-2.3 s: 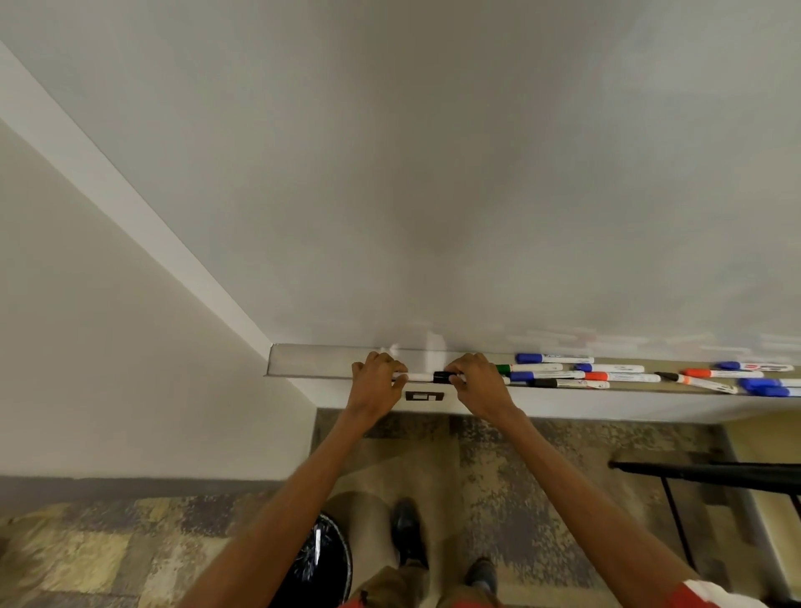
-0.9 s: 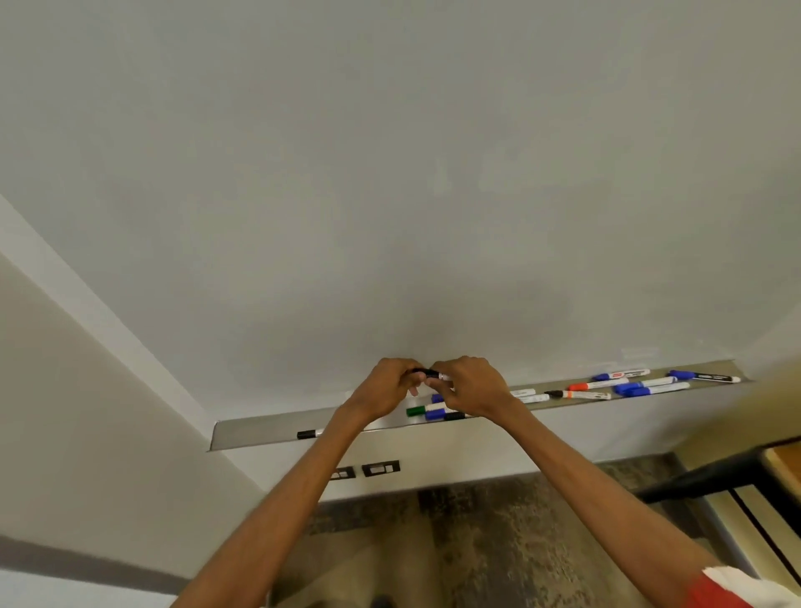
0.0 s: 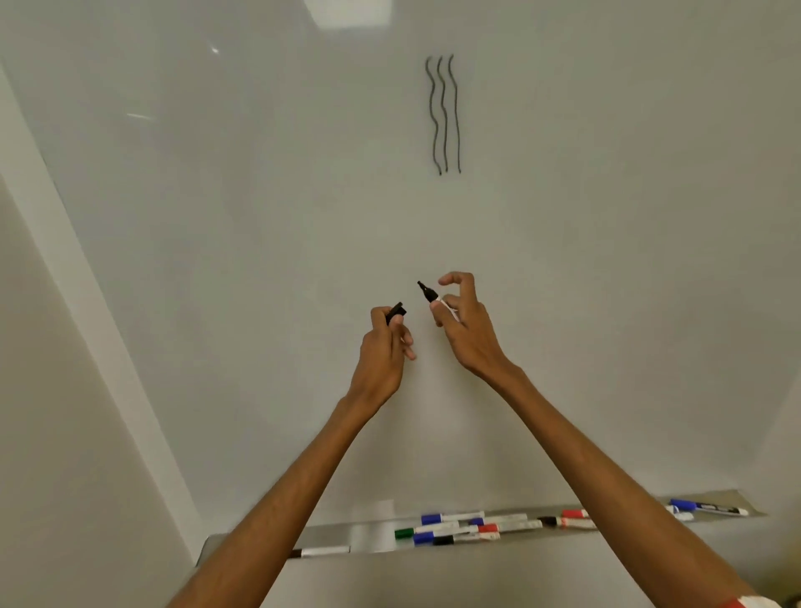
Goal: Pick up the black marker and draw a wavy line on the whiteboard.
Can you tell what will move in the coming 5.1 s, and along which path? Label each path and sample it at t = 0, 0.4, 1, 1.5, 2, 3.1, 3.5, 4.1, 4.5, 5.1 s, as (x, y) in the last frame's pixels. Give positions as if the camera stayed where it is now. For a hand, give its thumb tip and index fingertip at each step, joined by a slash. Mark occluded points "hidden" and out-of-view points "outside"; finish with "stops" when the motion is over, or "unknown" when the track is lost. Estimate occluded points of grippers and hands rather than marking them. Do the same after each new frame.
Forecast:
black marker with plain white barrel: (443, 306) (475, 188) (501, 93) (500, 94) (498, 100) (507, 156) (508, 180) (524, 180) (523, 81) (518, 106)
slim black marker cap: (396, 312) (403, 190) (399, 71) (402, 74) (404, 74) (403, 77) stops
left hand: (399, 317)/(402, 320) (405, 196)/(402, 192) (392, 84)/(381, 54) (391, 92)/(380, 55) (394, 92)/(381, 58) stops
right hand: (436, 301)/(441, 287) (470, 192)/(448, 195) (469, 68)/(473, 85) (475, 66)/(487, 74) (472, 73)/(484, 90) (481, 134)/(495, 149) (481, 159)/(497, 171) (487, 165)/(509, 177) (495, 67)/(510, 76) (498, 89)/(507, 102)

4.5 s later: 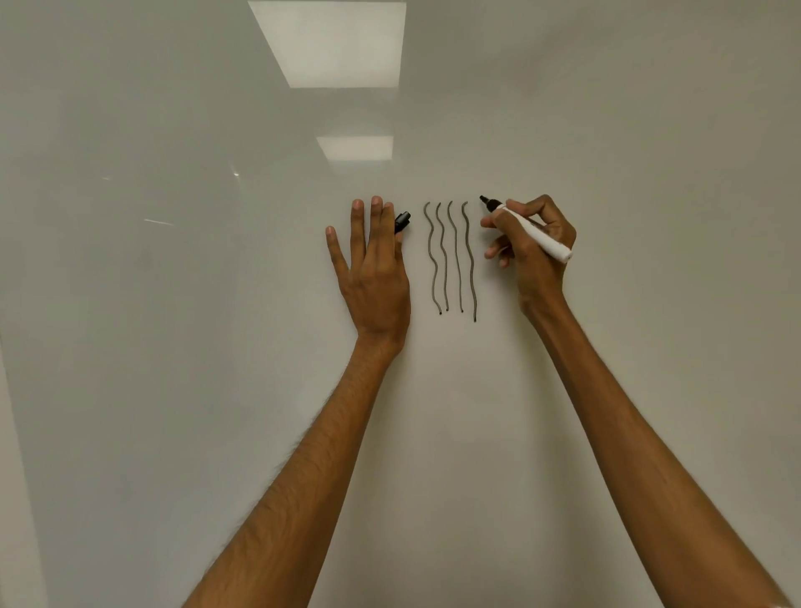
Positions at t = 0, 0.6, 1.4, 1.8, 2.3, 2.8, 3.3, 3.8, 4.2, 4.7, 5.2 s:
black marker with plain white barrel: (528, 229) (524, 253) (535, 300) (545, 317) (553, 299) (533, 233) (536, 248) (549, 288) (554, 312) (571, 304) (526, 390)
slim black marker cap: (402, 222) (401, 223) (402, 225) (402, 227) (402, 227) (403, 228) (403, 228) (401, 230) (402, 239) (403, 300) (397, 423)
left hand: (390, 237)/(376, 205) (392, 238)/(377, 207) (378, 249)/(374, 206) (379, 247)/(377, 208) (379, 248)/(377, 209) (384, 244)/(378, 208) (381, 247)/(379, 210) (382, 248)/(376, 212) (381, 257)/(375, 220) (376, 325)/(384, 285) (390, 432)/(405, 415)
right hand: (497, 215)/(514, 225) (501, 235)/(513, 248) (507, 285)/(521, 298) (511, 303)/(527, 318) (519, 286)/(528, 295) (503, 212)/(513, 220) (507, 230)/(521, 242) (516, 271)/(527, 286) (512, 307)/(532, 318) (530, 295)/(547, 307) (496, 387)/(488, 383)

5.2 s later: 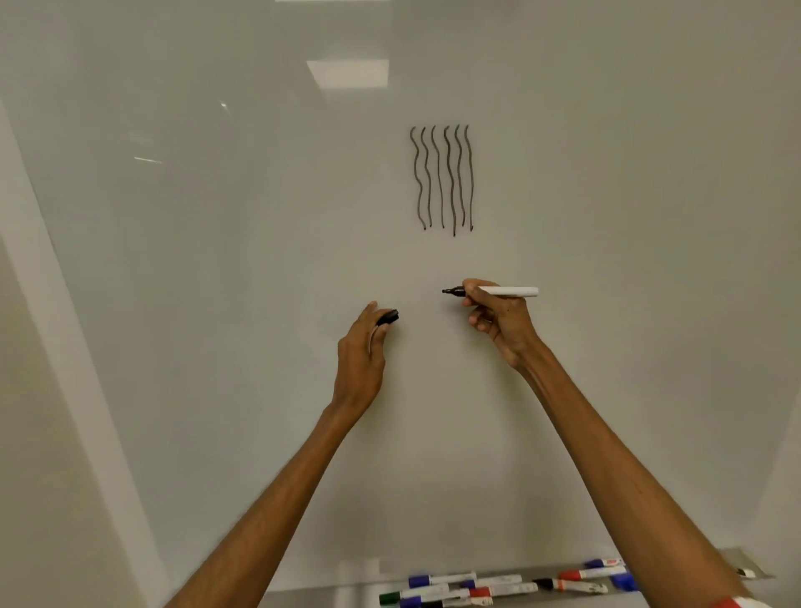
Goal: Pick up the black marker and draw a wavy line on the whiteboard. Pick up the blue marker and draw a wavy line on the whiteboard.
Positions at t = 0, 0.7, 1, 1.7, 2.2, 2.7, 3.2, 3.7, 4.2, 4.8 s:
black marker with plain white barrel: (493, 291) (437, 403) (427, 438) (369, 500) (316, 560) (297, 606) outside outside outside outside
slim black marker cap: (388, 317) (400, 423) (392, 458) (332, 521) (282, 564) (266, 603) outside stops
left hand: (383, 324)/(395, 312) (394, 425)/(402, 417) (388, 459)/(395, 454) (329, 524)/(337, 514) (277, 575)/(285, 560) (264, 607)/(268, 601) outside (301, 606)/(297, 591) (387, 594)/(393, 592) outside/(434, 599)
right hand: (469, 289)/(463, 287) (414, 406)/(412, 410) (402, 444)/(402, 451) (344, 503)/(344, 515) (323, 559)/(327, 551) (302, 603)/(305, 603) outside/(314, 607) (352, 586)/(350, 585) (422, 589)/(419, 584) outside/(449, 598)

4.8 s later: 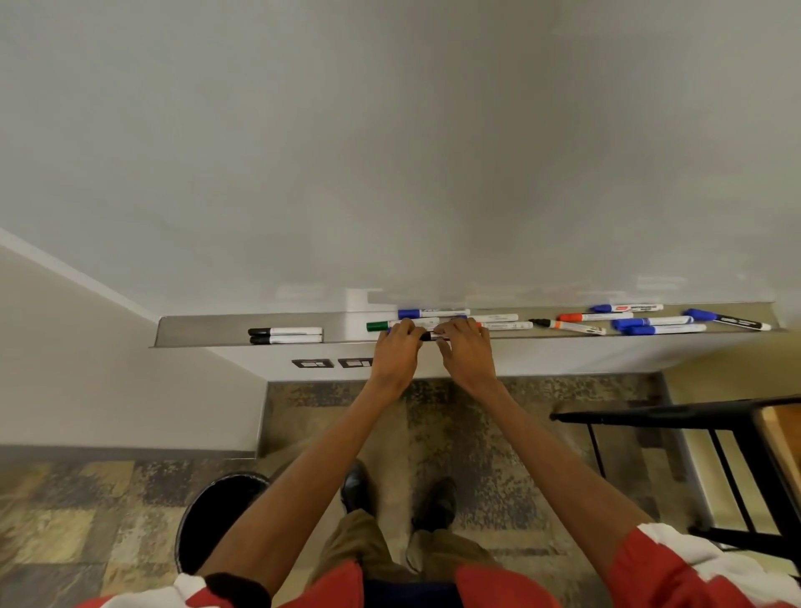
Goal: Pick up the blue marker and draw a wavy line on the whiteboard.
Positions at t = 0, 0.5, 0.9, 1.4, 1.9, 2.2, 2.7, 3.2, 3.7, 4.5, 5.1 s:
black marker with red printed label: (443, 336) (444, 337) (444, 336) (449, 329) (440, 316) (446, 306) (460, 194) outside hidden hidden hidden
wide black marker cap: (427, 336) (426, 336) (420, 335) (426, 324) (419, 314) (423, 301) (394, 201) outside hidden hidden hidden
left hand: (419, 342)/(424, 331) (418, 343)/(422, 330) (422, 339)/(418, 325) (426, 322)/(433, 320) (418, 313)/(421, 321) (418, 303)/(423, 305) (396, 205)/(401, 204) outside unknown
right hand: (443, 340)/(440, 330) (441, 341)/(439, 332) (445, 339)/(441, 329) (438, 331)/(441, 320) (427, 317)/(436, 312) (430, 307)/(443, 299) (454, 185)/(457, 162) outside unknown

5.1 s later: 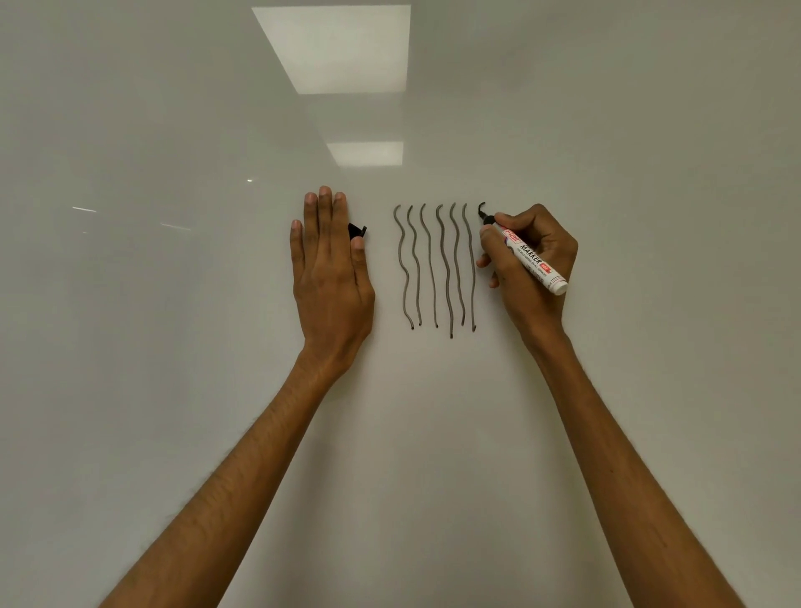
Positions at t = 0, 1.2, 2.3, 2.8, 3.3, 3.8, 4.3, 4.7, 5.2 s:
black marker with red printed label: (526, 253) (540, 351) (554, 241) (548, 239) (550, 257) (554, 297) (560, 334) (563, 343) (563, 302)
wide black marker cap: (357, 231) (364, 286) stops
left hand: (348, 237)/(327, 195) (354, 292)/(334, 250) (356, 294)/(336, 251) stops
right hand: (487, 228)/(495, 235) (498, 321)/(508, 332) (511, 219)/(518, 223) (509, 215)/(515, 219) (506, 235)/(514, 241) (506, 276)/(520, 284) (512, 316)/(527, 327) (512, 333)/(535, 344) (521, 278)/(528, 284)

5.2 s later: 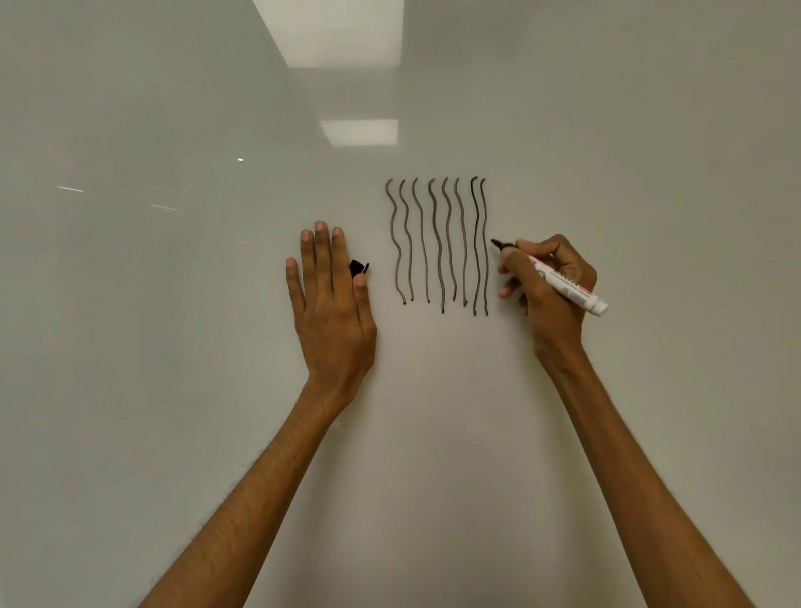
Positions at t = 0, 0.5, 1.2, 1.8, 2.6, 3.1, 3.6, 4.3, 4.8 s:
black marker with red printed label: (552, 277) (551, 214) (554, 255) (560, 302) (569, 326) (510, 385) (463, 488) (393, 571) outside
wide black marker cap: (358, 267) (358, 268) (357, 269) (358, 270) (357, 278) (364, 379) (377, 504) (338, 588) outside
left hand: (350, 273)/(325, 232) (351, 273)/(326, 232) (350, 274)/(327, 233) (353, 274)/(328, 235) (352, 284)/(341, 248) (363, 389)/(370, 367) (385, 513)/(392, 487) (341, 590)/(352, 586) outside
right hand: (512, 253)/(519, 259) (510, 191)/(518, 188) (512, 234)/(517, 237) (512, 285)/(521, 296) (518, 308)/(533, 321) (467, 371)/(463, 367) (421, 487)/(416, 490) (354, 565)/(353, 582) outside

